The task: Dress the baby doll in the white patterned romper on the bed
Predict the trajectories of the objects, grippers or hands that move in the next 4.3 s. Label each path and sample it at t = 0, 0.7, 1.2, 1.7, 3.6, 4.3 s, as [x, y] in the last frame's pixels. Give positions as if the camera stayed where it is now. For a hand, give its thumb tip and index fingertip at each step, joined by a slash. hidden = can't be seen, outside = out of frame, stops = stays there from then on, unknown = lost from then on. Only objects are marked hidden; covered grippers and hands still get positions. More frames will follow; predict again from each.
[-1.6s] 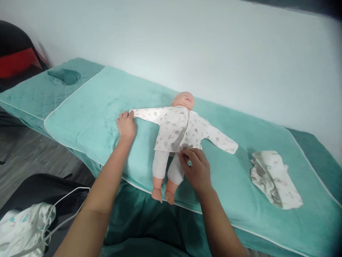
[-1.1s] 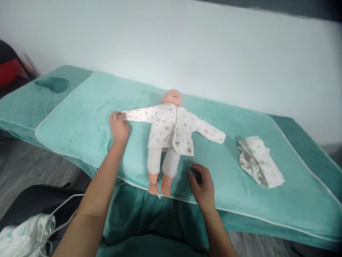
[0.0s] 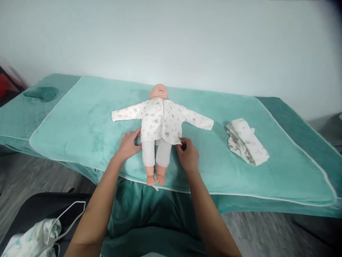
baby doll in white patterned top: [159, 124] [159, 124] [159, 124] [159, 124] [161, 116] [163, 115]
left hand: [141, 144]/[143, 128] [134, 137]/[138, 131] [138, 137]/[139, 134] [136, 138]/[138, 139] unknown
right hand: [177, 143]/[180, 139] [181, 142]/[179, 143] [179, 144]/[182, 132] [169, 138]/[164, 134] [176, 129]/[176, 118] [174, 129]/[177, 119]

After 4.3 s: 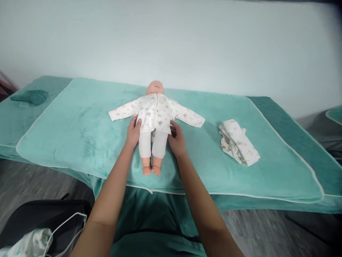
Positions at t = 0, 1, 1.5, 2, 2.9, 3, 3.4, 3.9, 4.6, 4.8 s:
baby doll in white patterned top: [155, 118] [155, 118] [155, 118] [155, 118] [155, 118] [155, 118] [155, 118] [154, 115] [153, 109] [153, 110]
left hand: [140, 120]/[140, 115] [134, 138]/[138, 129] [137, 134]/[138, 134] [137, 135]/[140, 132] [133, 137]/[136, 135] [134, 140]/[137, 137] [152, 177]/[148, 156] [155, 165]/[157, 155] [150, 152]/[150, 141] [130, 129]/[126, 120]
right hand: [167, 132]/[170, 122] [175, 138]/[171, 127] [170, 135]/[165, 129] [169, 134]/[167, 131] [204, 140]/[206, 132] [216, 144]/[220, 135] [181, 146]/[186, 136] [165, 133]/[169, 122] [172, 128]/[171, 123] [174, 130]/[173, 122]

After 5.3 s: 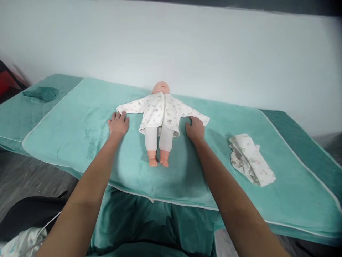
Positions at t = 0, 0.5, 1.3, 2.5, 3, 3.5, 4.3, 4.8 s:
left hand: [128, 118]/[125, 111] [119, 114]/[121, 111] [122, 116]/[123, 113] [123, 112]/[125, 106] [122, 113]/[123, 107] [123, 115]/[122, 106] [120, 117]/[122, 113] [120, 116]/[122, 113]
right hand: [187, 124]/[188, 117] [190, 122]/[191, 118] [189, 122]/[198, 116] [189, 122]/[195, 114] stops

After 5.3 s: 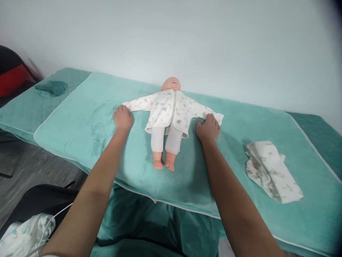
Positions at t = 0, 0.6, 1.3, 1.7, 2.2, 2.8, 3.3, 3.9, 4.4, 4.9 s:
white patterned baby pants: [273, 172] [273, 172] [273, 172] [273, 172] [273, 172] [273, 172] [273, 172] [273, 172] [273, 172] [213, 175]
left hand: [127, 114]/[129, 110] [144, 129]/[146, 123] [141, 126]/[141, 124] [145, 128]/[143, 123] [141, 129]/[141, 122] [145, 130]/[146, 121] [145, 131]/[146, 123] [145, 129]/[144, 123] [150, 151]/[150, 148] [169, 189]/[168, 173]
right hand: [199, 122]/[207, 114] [199, 122]/[207, 114] [188, 145]/[191, 137] [186, 134]/[186, 137] [191, 139]/[195, 141] [189, 140]/[191, 132] [190, 141]/[192, 132] [190, 138]/[193, 132] [226, 167]/[233, 158] [219, 179]/[215, 164]

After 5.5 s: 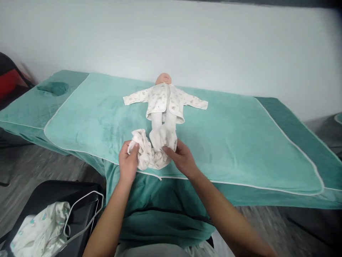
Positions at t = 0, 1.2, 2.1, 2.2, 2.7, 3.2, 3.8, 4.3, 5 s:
white patterned baby pants: [153, 148] [157, 146] [154, 147] [158, 148] [153, 147] [161, 156] [166, 160] [169, 162] [171, 149]
left hand: [137, 143]/[136, 145] [161, 147]/[150, 123] [148, 129]/[144, 129] [163, 140]/[155, 131] [151, 133]/[138, 133] [167, 151]/[164, 141] [169, 154]/[167, 143] [176, 171]/[168, 148] [169, 139]/[167, 137]
right hand: [164, 147]/[162, 141] [160, 121]/[170, 133] [163, 130]/[175, 137] [164, 120]/[172, 130] [158, 139]/[166, 143] [163, 134]/[162, 135] [168, 135]/[164, 140] [170, 145]/[167, 150] [176, 140]/[176, 142]

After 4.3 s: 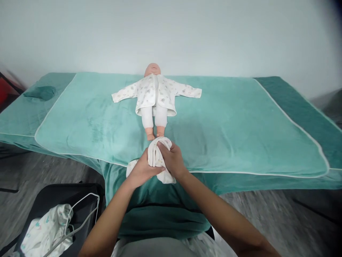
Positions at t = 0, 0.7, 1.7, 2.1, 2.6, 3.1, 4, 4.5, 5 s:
white patterned baby pants: [158, 158] [161, 145] [161, 128] [161, 121] [159, 119] [152, 115] [152, 120] stops
left hand: [164, 168]/[157, 144] [157, 135]/[155, 133] [161, 111]/[164, 107] [155, 104]/[159, 98] [153, 103]/[159, 97] [151, 102]/[150, 103] [155, 110]/[153, 111] [148, 104]/[150, 107] [149, 108]/[149, 109]
right hand: [157, 141]/[156, 146] [166, 135]/[167, 136] [174, 118]/[170, 115] [173, 111]/[173, 110] [173, 109]/[174, 106] [156, 90]/[159, 99] [155, 98]/[158, 101] [152, 110]/[149, 108] [153, 119]/[150, 116]

